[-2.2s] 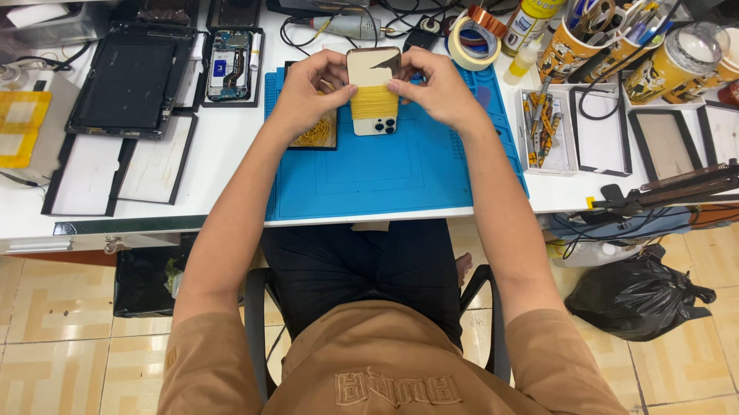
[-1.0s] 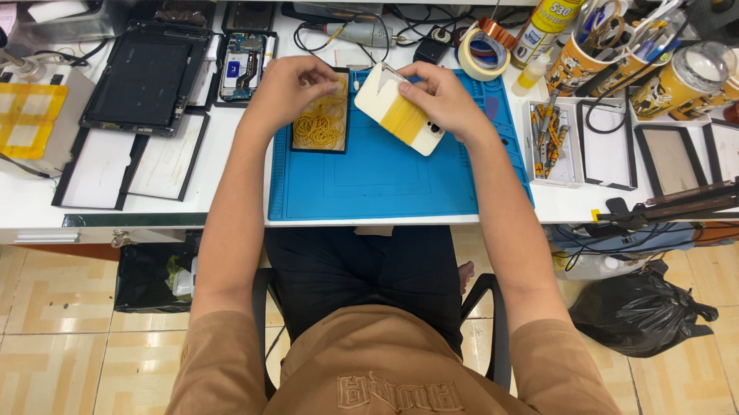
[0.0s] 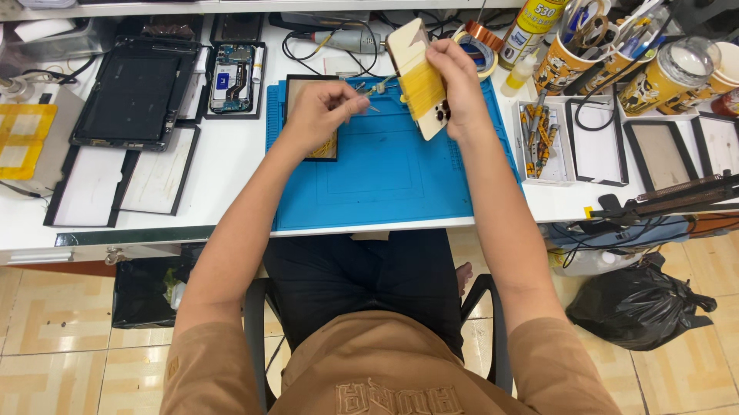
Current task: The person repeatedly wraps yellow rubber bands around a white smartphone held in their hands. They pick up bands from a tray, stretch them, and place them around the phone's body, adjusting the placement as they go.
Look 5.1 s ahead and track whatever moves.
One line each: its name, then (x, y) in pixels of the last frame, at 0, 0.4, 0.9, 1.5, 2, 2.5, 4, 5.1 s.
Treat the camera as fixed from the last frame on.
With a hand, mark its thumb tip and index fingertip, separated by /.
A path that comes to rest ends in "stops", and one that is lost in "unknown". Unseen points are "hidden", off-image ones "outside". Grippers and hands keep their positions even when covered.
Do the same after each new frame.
white smartphone wrapped in yellow bands: (420, 80) (397, 150) (388, 101) (377, 106) stops
yellow rubber band: (382, 88) (368, 109) (373, 84) (373, 88) (377, 93) (381, 98) hidden hidden
left hand: (367, 101)/(367, 110) (361, 96)/(374, 116) (360, 90)/(351, 61) (361, 103)/(358, 64) (359, 97)/(356, 70) (363, 103)/(362, 84) (361, 106)/(362, 83) (325, 114)/(326, 113)
right hand: (428, 52)/(427, 59) (377, 129)/(378, 128) (393, 73)/(393, 68) (392, 84)/(399, 84) (398, 77)/(402, 83) (401, 94)/(408, 97) (393, 110)/(390, 95) (387, 113)/(390, 97)

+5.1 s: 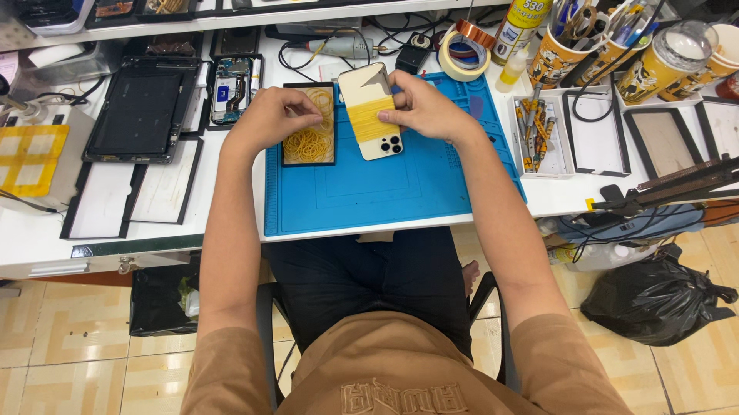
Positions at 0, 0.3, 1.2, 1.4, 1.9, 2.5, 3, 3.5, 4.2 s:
white smartphone wrapped in yellow bands: (371, 112) (372, 118) (377, 141) (378, 138) (398, 87) (382, 152) (378, 98) (376, 108) (378, 110)
yellow rubber band: hidden (317, 112) (345, 104) (348, 103) (362, 92) (361, 127) (364, 84) (372, 96) (376, 98)
left hand: (320, 119)/(320, 118) (316, 108)/(319, 106) (343, 106)/(345, 102) (341, 102)/(341, 101) (346, 108)/(340, 127) (353, 103)/(361, 124) (347, 97)/(339, 53) (349, 105)/(353, 82) (358, 105)/(359, 85)
right hand: (379, 115)/(381, 100) (378, 110)/(373, 100) (366, 121)/(350, 100) (368, 117)/(356, 110) (402, 62)/(396, 62) (368, 130)/(360, 131) (388, 76)/(382, 69) (390, 91)/(397, 88) (394, 97)/(403, 97)

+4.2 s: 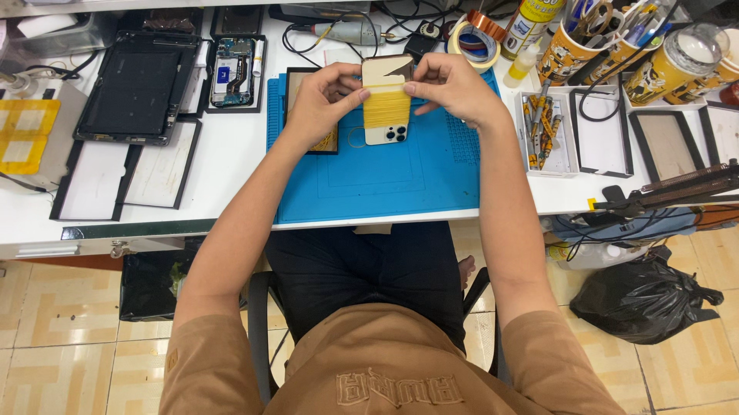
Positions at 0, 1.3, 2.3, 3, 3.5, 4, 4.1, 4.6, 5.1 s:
left hand: (367, 93)/(368, 72) (369, 97)/(367, 70) outside outside outside outside (486, 359)/(537, 392) (346, 60)/(354, 55) (367, 84)/(369, 67)
right hand: (404, 86)/(413, 87) (402, 94)/(407, 92) (401, 90)/(400, 85) (399, 92)/(394, 83) (399, 95)/(400, 88) (399, 94)/(400, 89) (400, 95)/(401, 88) (400, 80)/(404, 84) (403, 80)/(397, 89)

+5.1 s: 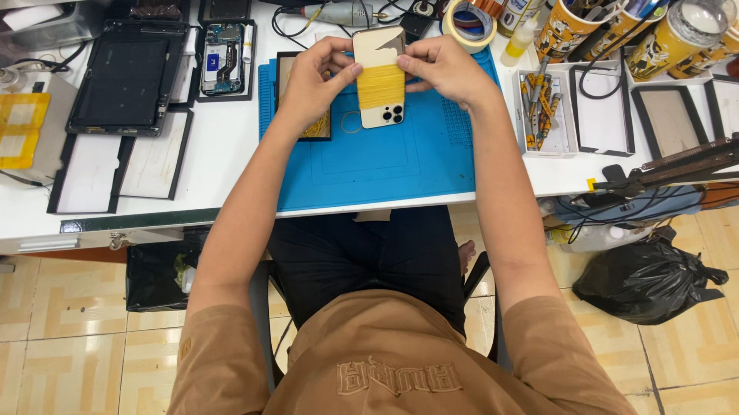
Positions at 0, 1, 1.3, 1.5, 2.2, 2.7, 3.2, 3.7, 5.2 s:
white smartphone wrapped in yellow bands: (380, 78) (394, 59) (395, 95) (399, 107) (400, 103) (409, 78) (409, 105) (377, 75) (380, 86)
black tray of rubber bands: (306, 110) (306, 110) (304, 91) (305, 89) (299, 93) stops
yellow rubber band: (351, 122) (351, 122) (351, 125) (353, 115) (364, 64) (365, 61) (381, 79) (359, 52) (375, 62)
left hand: (359, 66)/(360, 49) (361, 122)/(353, 110) (360, 115)/(354, 110) (357, 103)/(354, 100) (356, 58)/(351, 48) (354, 49)/(352, 103) (366, 80)/(378, 86) (356, 59)/(350, 35) (371, 67)/(363, 36)
right hand: (396, 61)/(391, 71) (403, 40)/(400, 33) (386, 69)/(376, 67) (382, 86)/(373, 78) (383, 77)/(372, 70) (401, 48)/(404, 52) (395, 78)/(389, 80) (380, 45)/(381, 43) (397, 50)/(396, 47)

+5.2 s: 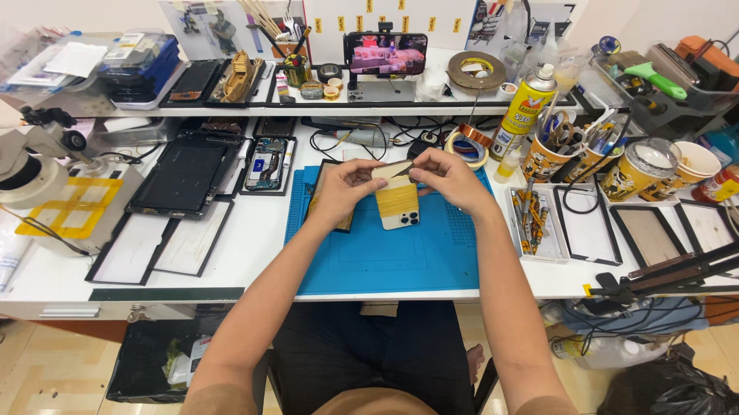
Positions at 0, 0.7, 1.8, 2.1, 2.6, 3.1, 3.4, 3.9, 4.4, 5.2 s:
white smartphone wrapped in yellow bands: (396, 196) (404, 197) (404, 199) (405, 197) (402, 194) (394, 191) (396, 188) (394, 189) (395, 213) (393, 218)
left hand: (390, 182)/(385, 160) (393, 186)/(389, 169) (393, 187)/(390, 167) (395, 189)/(393, 169) (384, 184)/(382, 165) (338, 204)/(321, 209) (344, 179)/(334, 172) (345, 172)/(341, 171) (336, 181)/(340, 174) (359, 174)/(362, 165)
right hand: (411, 171)/(410, 169) (419, 185)/(422, 184) (416, 190)/(417, 180) (412, 193)/(414, 187) (401, 193)/(403, 182) (396, 197)/(394, 181) (399, 190)/(400, 178) (396, 178)/(388, 163) (385, 198)/(378, 182) (381, 204)/(371, 184)

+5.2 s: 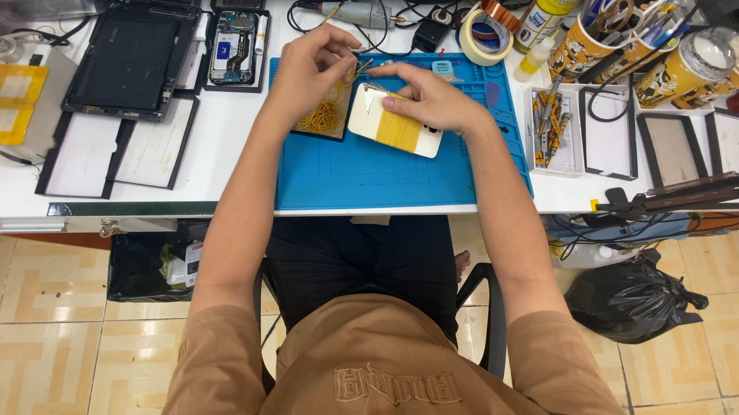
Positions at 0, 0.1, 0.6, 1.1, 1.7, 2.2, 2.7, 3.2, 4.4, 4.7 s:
white smartphone wrapped in yellow bands: (395, 121) (394, 122) (397, 118) (419, 76) (427, 65) (401, 146) (399, 88) (380, 87) (389, 91) (391, 91)
yellow rubber band: (353, 65) (363, 68) (375, 66) (381, 63) (380, 62) (372, 117) (385, 67) (373, 61) (390, 69) (391, 67)
left hand: (353, 60)/(358, 47) (366, 64)/(368, 53) (371, 69)/(378, 58) (373, 64)/(369, 51) (364, 59)/(356, 93) (385, 72)/(366, 115) (375, 73)/(388, 53) (367, 54)/(360, 5) (371, 71)/(369, 52) (370, 66)/(372, 51)
right hand: (381, 103)/(369, 75) (382, 105)/(368, 75) (385, 99)/(372, 65) (420, 47)/(415, 40) (433, 35)/(428, 29) (378, 130)/(368, 129) (399, 59)/(394, 47) (390, 64)/(393, 48) (410, 71)/(416, 75) (415, 60)/(419, 62)

